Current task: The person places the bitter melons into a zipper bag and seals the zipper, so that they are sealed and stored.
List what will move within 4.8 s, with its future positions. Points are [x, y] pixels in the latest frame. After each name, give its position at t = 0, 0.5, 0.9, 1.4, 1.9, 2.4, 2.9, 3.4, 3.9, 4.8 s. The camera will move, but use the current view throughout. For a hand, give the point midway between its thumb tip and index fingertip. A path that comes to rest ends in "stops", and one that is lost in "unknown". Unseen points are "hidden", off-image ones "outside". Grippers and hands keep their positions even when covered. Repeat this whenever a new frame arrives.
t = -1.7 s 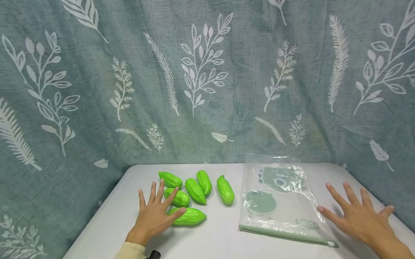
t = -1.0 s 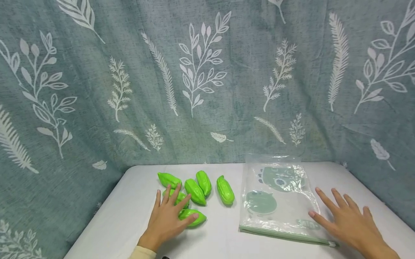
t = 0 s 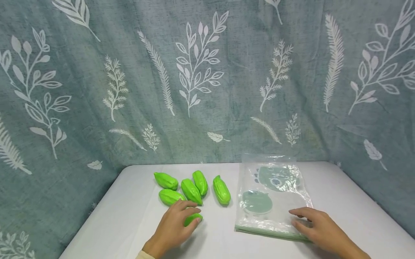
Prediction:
left hand: [205, 212] [218, 218] [238, 226] [258, 239] [259, 240] [258, 243] [265, 245] [267, 243] [265, 241] [272, 245]
right hand: [290, 214] [288, 226] [287, 225] [289, 222] [289, 222] [292, 222] [293, 220] [296, 221] [296, 224] [299, 228]

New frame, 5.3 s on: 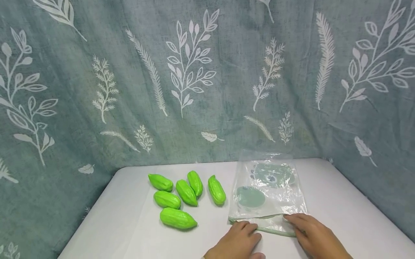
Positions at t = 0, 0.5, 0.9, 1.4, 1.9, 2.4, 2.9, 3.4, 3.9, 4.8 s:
left hand: [265, 242] [266, 238] [266, 235] [263, 228] [265, 226] [270, 229] [267, 227] [264, 227] [261, 229] [230, 225]
right hand: [290, 221] [290, 214] [288, 214] [287, 217] [284, 215] [282, 211] [285, 209] [285, 209] [282, 211] [281, 213]

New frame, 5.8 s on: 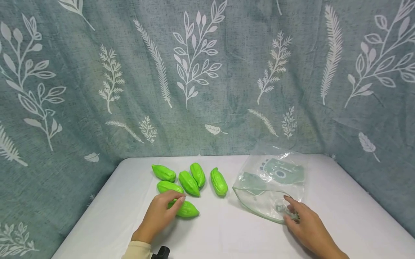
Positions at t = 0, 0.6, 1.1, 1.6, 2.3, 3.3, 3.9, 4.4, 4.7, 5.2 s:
green bitter melon: [182, 208] [182, 208] [182, 208] [181, 208] [181, 207] [182, 206] [185, 203] [188, 204] stops
left hand: [191, 195] [179, 193] [179, 194] [182, 198] [184, 201] [184, 201] [188, 199] [191, 201] stops

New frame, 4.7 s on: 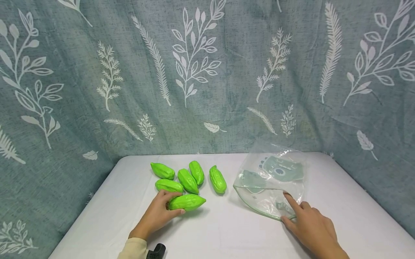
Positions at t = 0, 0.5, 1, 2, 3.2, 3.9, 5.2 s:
green bitter melon: [187, 202] [189, 203] [193, 204] [211, 208] [233, 201] [240, 200] [250, 201]
left hand: [189, 199] [192, 200] [196, 201] [213, 203] [233, 196] [239, 197] [251, 198]

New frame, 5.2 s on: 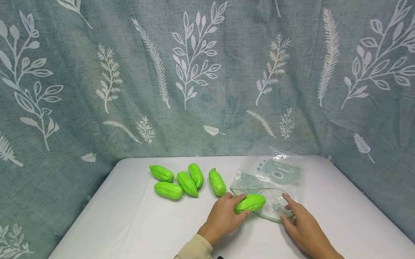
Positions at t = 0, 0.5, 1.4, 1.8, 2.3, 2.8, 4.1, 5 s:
green bitter melon: [250, 204] [255, 203] [265, 205] [267, 206] [269, 205] [270, 205] [271, 202] [275, 198]
left hand: [251, 201] [253, 201] [262, 202] [266, 204] [268, 204] [270, 204] [272, 218] [280, 218]

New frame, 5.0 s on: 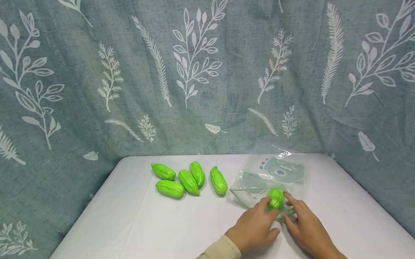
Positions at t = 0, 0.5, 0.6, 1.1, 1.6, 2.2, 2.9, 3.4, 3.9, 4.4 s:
left hand: [281, 217] [282, 215] [282, 214] [276, 219] [232, 196] [187, 183] [176, 184] [177, 186] [176, 187] [173, 186]

